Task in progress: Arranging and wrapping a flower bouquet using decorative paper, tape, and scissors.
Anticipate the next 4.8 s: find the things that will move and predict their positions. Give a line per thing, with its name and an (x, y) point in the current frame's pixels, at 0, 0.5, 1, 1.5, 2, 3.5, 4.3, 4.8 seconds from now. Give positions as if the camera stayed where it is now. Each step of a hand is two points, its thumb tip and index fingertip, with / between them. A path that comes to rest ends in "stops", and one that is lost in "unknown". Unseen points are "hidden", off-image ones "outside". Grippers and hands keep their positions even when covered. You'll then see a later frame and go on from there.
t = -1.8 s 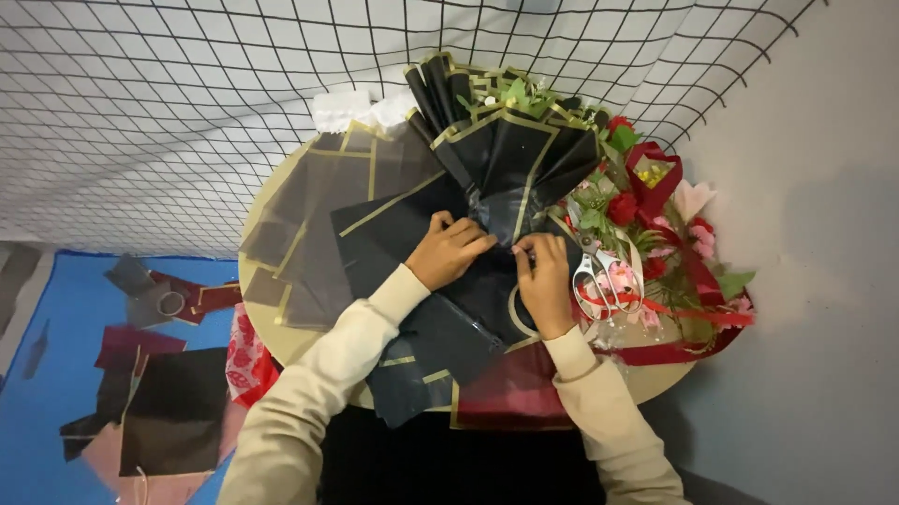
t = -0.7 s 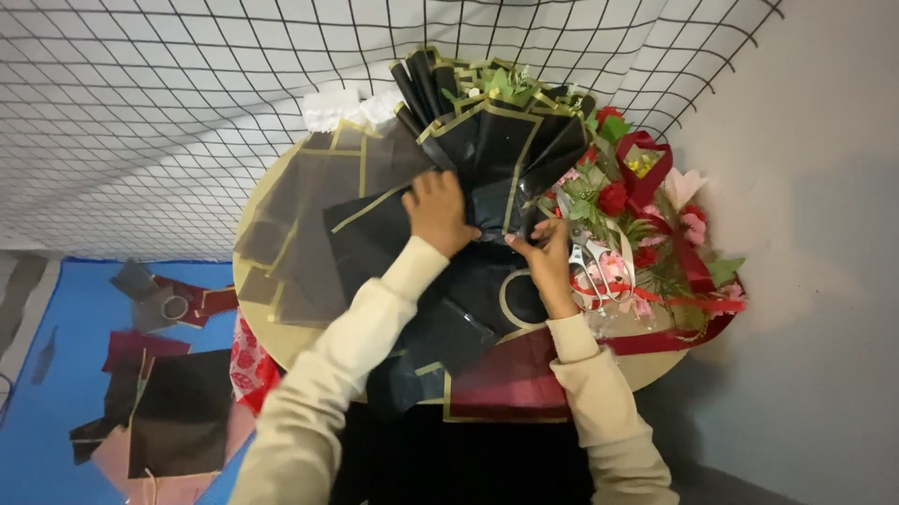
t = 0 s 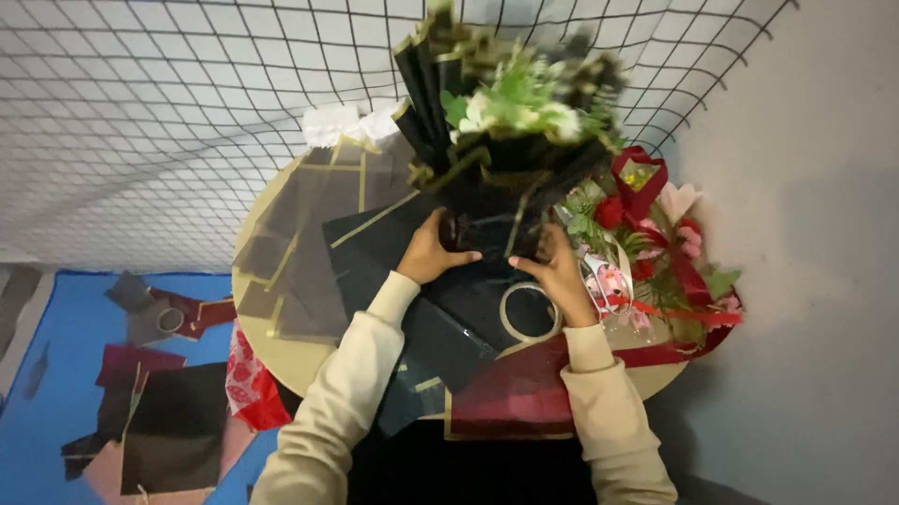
flower bouquet in black gold-edged wrap: (503, 140) (508, 174) (504, 163) (462, 162) (445, 152) stops
roll of clear tape: (530, 311) (530, 311) (530, 311) (530, 311) (521, 254) (547, 138) stops
left hand: (480, 258)/(450, 213) (469, 261)/(459, 232) (461, 260)/(455, 238) (446, 258)/(426, 229) (398, 190)/(391, 194) (538, 153)/(562, 147) (528, 157)/(553, 139) (521, 144)/(525, 139)
right hand: (511, 257)/(537, 227) (507, 268)/(537, 227) (514, 269)/(534, 238) (490, 267)/(503, 234) (497, 285)/(518, 228) (509, 181)/(565, 85) (514, 173)/(566, 96) (513, 177)/(564, 98)

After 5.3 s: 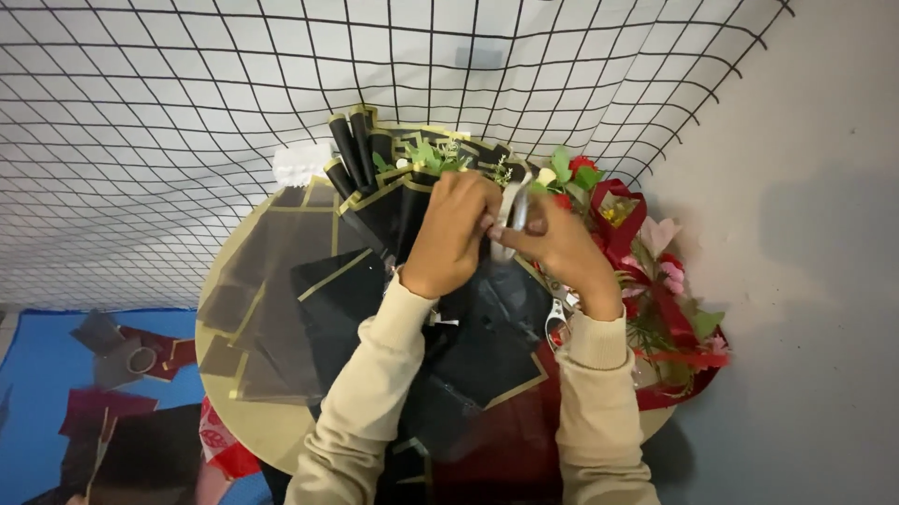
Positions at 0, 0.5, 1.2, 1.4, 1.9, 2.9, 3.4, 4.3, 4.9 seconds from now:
roll of clear tape: (510, 220) (497, 236) (503, 255) (504, 253) (490, 257) (493, 281) (494, 296) (487, 285) (479, 283)
silver scissors: (558, 316) (558, 316) (558, 316) (558, 316) (558, 316) (558, 316) (558, 316) (581, 310) (578, 267)
left hand: (493, 208)/(494, 224) (495, 204)/(498, 219) (524, 224)/(523, 195) (513, 206)/(516, 205) (517, 214)/(518, 203) (505, 206)/(506, 208) (514, 208)/(517, 219) (483, 187)/(516, 218) (476, 184)/(504, 212)
right hand: (478, 236)/(508, 201) (500, 238)/(513, 200) (525, 205)/(523, 207) (531, 200)/(526, 207) (529, 209)/(511, 207) (475, 266)/(495, 262) (481, 275)/(497, 264) (574, 317)/(594, 295) (580, 314)/(582, 255)

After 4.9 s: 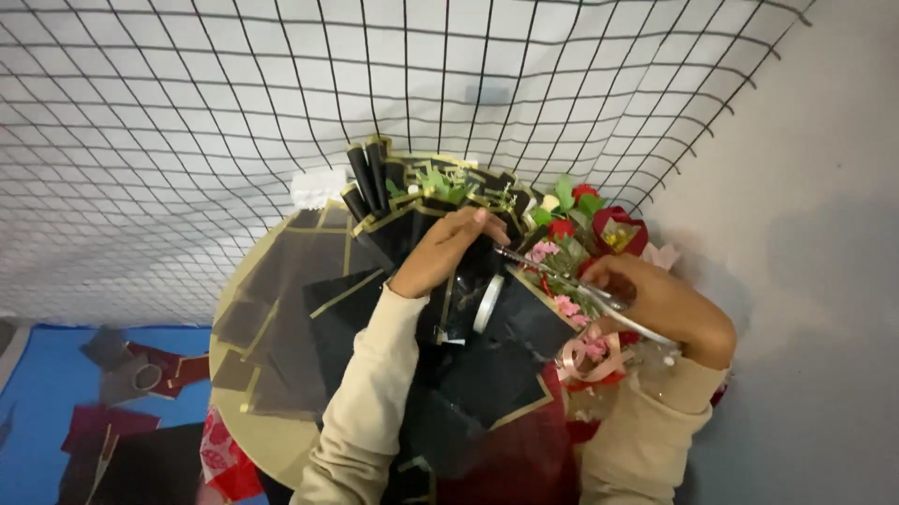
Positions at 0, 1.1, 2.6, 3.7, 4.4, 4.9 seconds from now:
left hand: (487, 210)/(512, 236) (501, 219)/(522, 239) (511, 240)/(502, 188) (496, 211)/(512, 199) (526, 253)/(525, 190) (524, 275)/(523, 176)
right hand: (585, 336)/(587, 279) (598, 322)/(576, 278) (604, 342)/(594, 277) (593, 323)/(582, 284) (601, 327)/(587, 290) (596, 331)/(587, 285)

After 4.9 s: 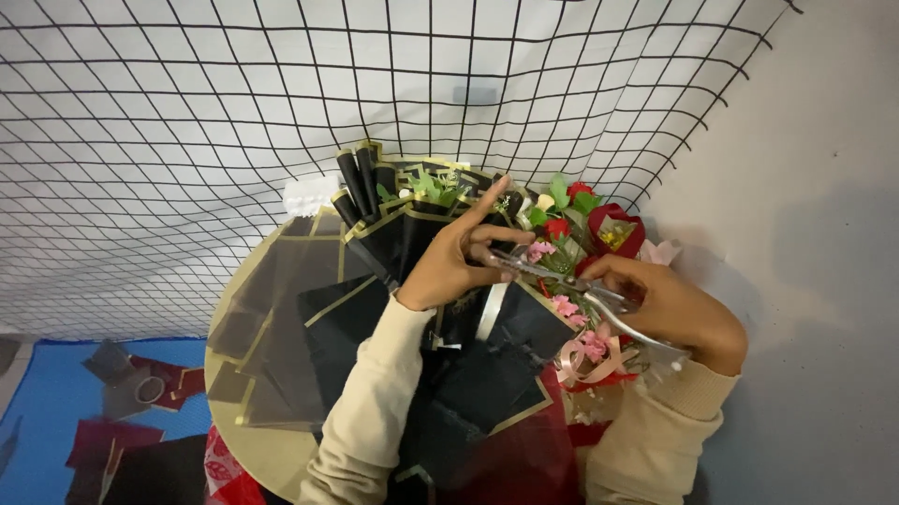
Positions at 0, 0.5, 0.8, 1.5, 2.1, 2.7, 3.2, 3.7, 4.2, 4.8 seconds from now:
roll of clear tape: (493, 309) (484, 293) (477, 312) (491, 319) (508, 370) stops
silver scissors: (583, 288) (563, 288) (555, 298) (589, 300) (576, 288) (542, 310) stops
left hand: (516, 279)/(511, 178) (498, 265)/(482, 167) (502, 265)/(487, 173) (508, 284)/(541, 213) (484, 237)/(486, 166) (535, 274)/(505, 170) (578, 295)/(585, 224) (588, 302)/(605, 243) (537, 281)/(541, 204) (466, 245)/(469, 160)
right hand: (593, 333)/(582, 287) (583, 362)/(576, 285) (591, 335)/(564, 297) (591, 321)/(584, 298) (563, 289)/(565, 283) (651, 196)/(626, 220) (644, 278)/(607, 282) (593, 361)/(599, 361) (621, 336)/(621, 333) (518, 244)/(513, 234)

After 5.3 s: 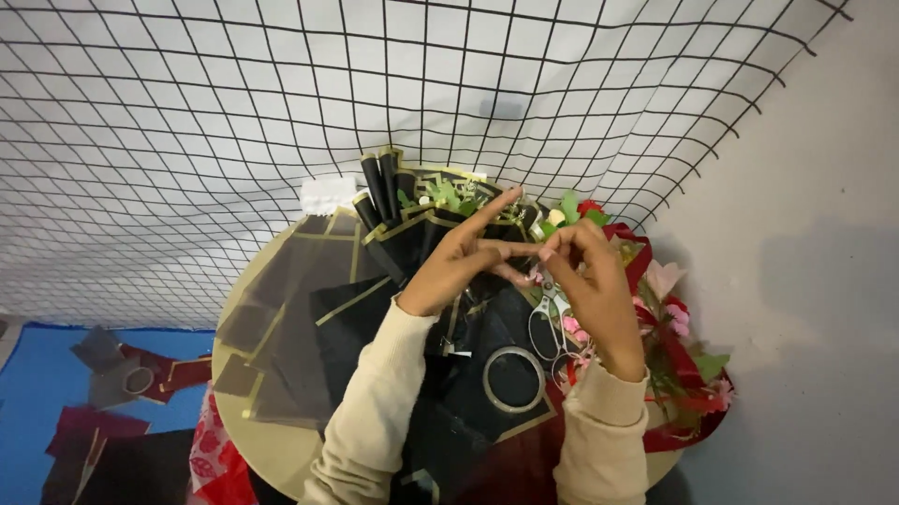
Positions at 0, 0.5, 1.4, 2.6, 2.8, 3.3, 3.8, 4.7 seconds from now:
cut piece of clear tape: (538, 265) (535, 270) (535, 273) (536, 262) (528, 269) (524, 266) (463, 315) (474, 368)
left hand: (503, 253)/(519, 190) (493, 238)/(511, 232) (511, 268)/(536, 261) (517, 283)/(530, 268) (517, 279)/(529, 269) (516, 273)/(526, 261) (458, 314)/(473, 343) (435, 346)/(464, 321)
right hand: (541, 249)/(541, 252) (541, 269)/(553, 260) (527, 269)/(534, 256) (534, 241)/(543, 229) (522, 264)/(526, 247) (524, 254)/(524, 259) (473, 318)/(477, 326) (488, 368)/(529, 325)

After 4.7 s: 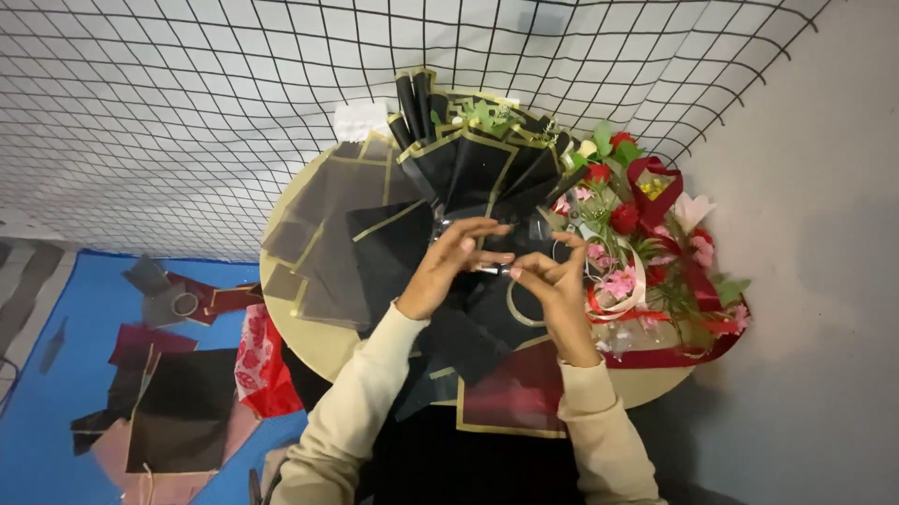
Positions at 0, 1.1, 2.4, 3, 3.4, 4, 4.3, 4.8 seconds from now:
cut piece of clear tape: (503, 267) (478, 278) (477, 282) (480, 282) (472, 285) (494, 282) (511, 280) (501, 254)
left hand: (470, 238)/(496, 222) (470, 196)/(481, 199) (445, 285)/(447, 283) (443, 280)/(443, 278) (445, 286)/(452, 286) (440, 251)/(442, 261) (443, 243)/(437, 251) (449, 254)/(444, 253)
right hand: (515, 270)/(556, 233) (474, 289)/(510, 260) (468, 303)/(477, 289) (478, 300)/(483, 292) (478, 299)/(474, 293) (475, 320)/(497, 309) (495, 284)/(517, 300) (497, 249)/(506, 245)

